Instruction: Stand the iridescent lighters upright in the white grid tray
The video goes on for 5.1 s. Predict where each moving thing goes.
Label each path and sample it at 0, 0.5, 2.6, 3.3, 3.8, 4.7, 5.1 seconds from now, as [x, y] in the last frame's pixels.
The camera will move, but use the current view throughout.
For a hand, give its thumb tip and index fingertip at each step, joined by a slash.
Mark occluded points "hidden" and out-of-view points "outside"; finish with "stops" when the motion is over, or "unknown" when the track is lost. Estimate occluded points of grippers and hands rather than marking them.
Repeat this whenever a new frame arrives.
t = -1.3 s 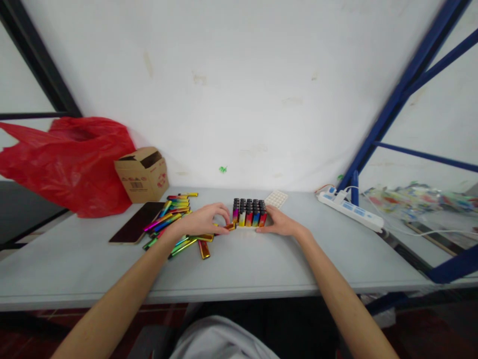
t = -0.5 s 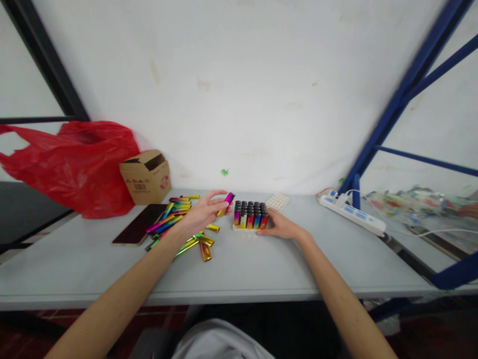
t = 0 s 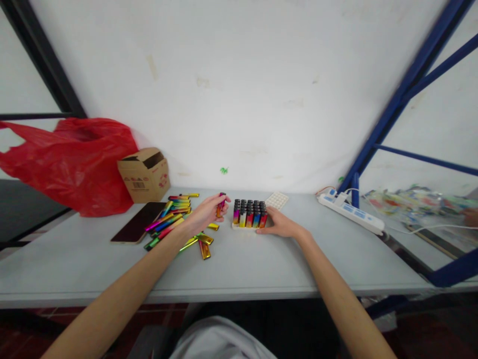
pink-gold lighter: [220, 205] [220, 206] [237, 217] stops
silver-gold lighter: [213, 226] [213, 226] [213, 226] [213, 226] [216, 218] [222, 204] [218, 209]
left hand: [229, 197]/[229, 202] [228, 203]/[220, 210] [238, 216]/[241, 210] [224, 213]/[224, 209] [220, 223]/[217, 218] [228, 200]/[231, 198] [222, 197]/[222, 210]

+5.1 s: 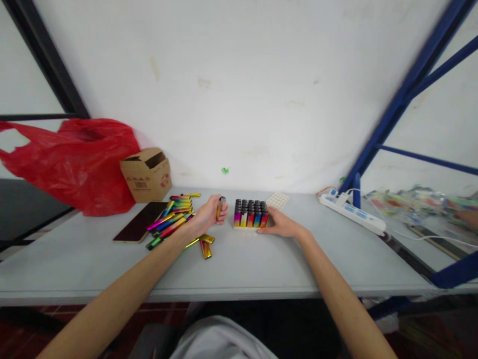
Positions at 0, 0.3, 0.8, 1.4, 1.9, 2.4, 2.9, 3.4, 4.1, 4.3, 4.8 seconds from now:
silver-gold lighter: [220, 208] [220, 211] [220, 210] [224, 210] [222, 205] [224, 207] [234, 208] [235, 208] [251, 210] stops
white grid tray full of lighters: [251, 216] [251, 216] [251, 216] [250, 216] [244, 204] [244, 194] stops
white grid tray: [279, 200] [279, 200] [279, 200] [279, 200] [279, 200] [277, 200] [253, 215] [239, 224] stops
left hand: [223, 197]/[223, 210] [224, 202]/[223, 211] [225, 202]/[224, 210] [231, 202]/[230, 206] [230, 199]/[229, 202] [232, 200]/[230, 206] [235, 206]/[236, 205] [235, 206]/[236, 203] [254, 209]/[255, 205] [250, 210]/[252, 204] [205, 219]/[204, 218]
right hand: [258, 233]/[256, 214] [258, 233]/[256, 214] [258, 232]/[256, 212] [258, 232]/[256, 213] [249, 217]/[255, 204] [262, 212]/[270, 199] [258, 227]/[257, 210] [246, 240]/[248, 214] [251, 237]/[252, 217] stops

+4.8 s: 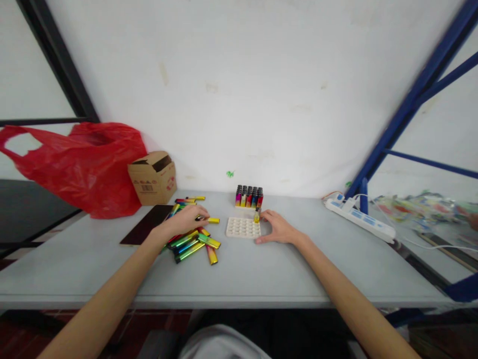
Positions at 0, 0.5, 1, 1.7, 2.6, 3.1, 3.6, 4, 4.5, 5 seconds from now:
silver-gold lighter: [208, 219] [234, 202] [227, 213] [222, 213] [256, 216] stops
green-gold lighter: [210, 241] [210, 241] [210, 241] [210, 241] [210, 241] [210, 241] [210, 241] [208, 229] [230, 199] [224, 207]
left hand: [210, 223]/[208, 221] [235, 200]/[234, 202] [230, 201]/[234, 212] [226, 203]/[227, 212] [258, 216]/[258, 212] [260, 217]/[262, 212] [219, 239]/[221, 232] [217, 234]/[216, 232] [233, 203]/[228, 198] [231, 209]/[230, 206]

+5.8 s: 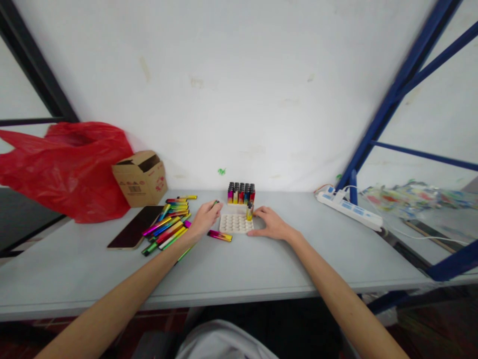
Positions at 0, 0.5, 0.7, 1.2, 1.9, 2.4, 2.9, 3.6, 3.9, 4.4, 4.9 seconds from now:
green-gold lighter: [215, 207] [222, 209] [234, 212] [249, 215] stops
pink-gold lighter: [220, 235] [220, 235] [220, 235] [220, 235] [223, 237] [222, 233] [224, 206] [225, 210] [221, 214] [220, 213] [247, 219]
left hand: [225, 205]/[216, 212] [232, 208]/[224, 207] [238, 208]/[236, 210] [249, 217]/[254, 213] [233, 224]/[231, 222] [216, 233]/[215, 228] [229, 198]/[232, 195] [228, 201]/[229, 204] [225, 201]/[226, 212] [223, 199]/[226, 210] [250, 215]/[250, 212]

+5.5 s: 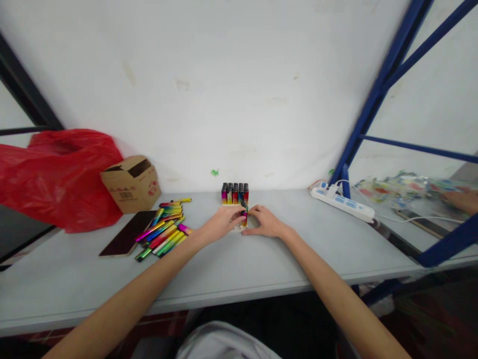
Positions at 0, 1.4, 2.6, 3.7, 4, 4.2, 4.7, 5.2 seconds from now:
magenta-gold lighter: [184, 229] [200, 226] [223, 195] [224, 214] [223, 214] [226, 214] [248, 219] [249, 218]
left hand: [246, 218]/[249, 215] [205, 230]/[203, 227] [228, 198]/[226, 195] [226, 205]/[225, 215] [225, 202]/[229, 212] [233, 207]/[232, 209] [248, 220]/[250, 215] [250, 221]/[251, 218]

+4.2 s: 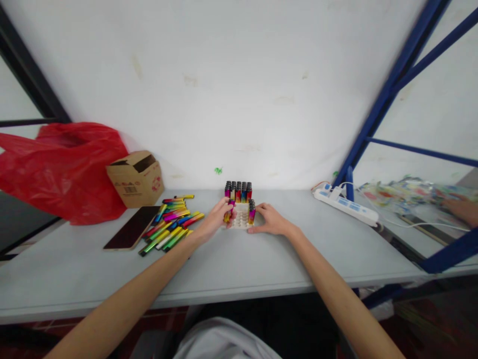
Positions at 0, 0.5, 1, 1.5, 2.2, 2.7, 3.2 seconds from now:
magenta-gold lighter: [229, 212] [250, 217] stops
red-gold lighter: [193, 219] [193, 219] [193, 219] [198, 219] [205, 218] [216, 208] [222, 202]
left hand: [236, 205]/[235, 207] [251, 218]/[253, 214] [252, 219]/[254, 217] [211, 209]/[208, 208] [206, 221]/[211, 221] [220, 201]/[217, 204] [228, 207]/[228, 201]

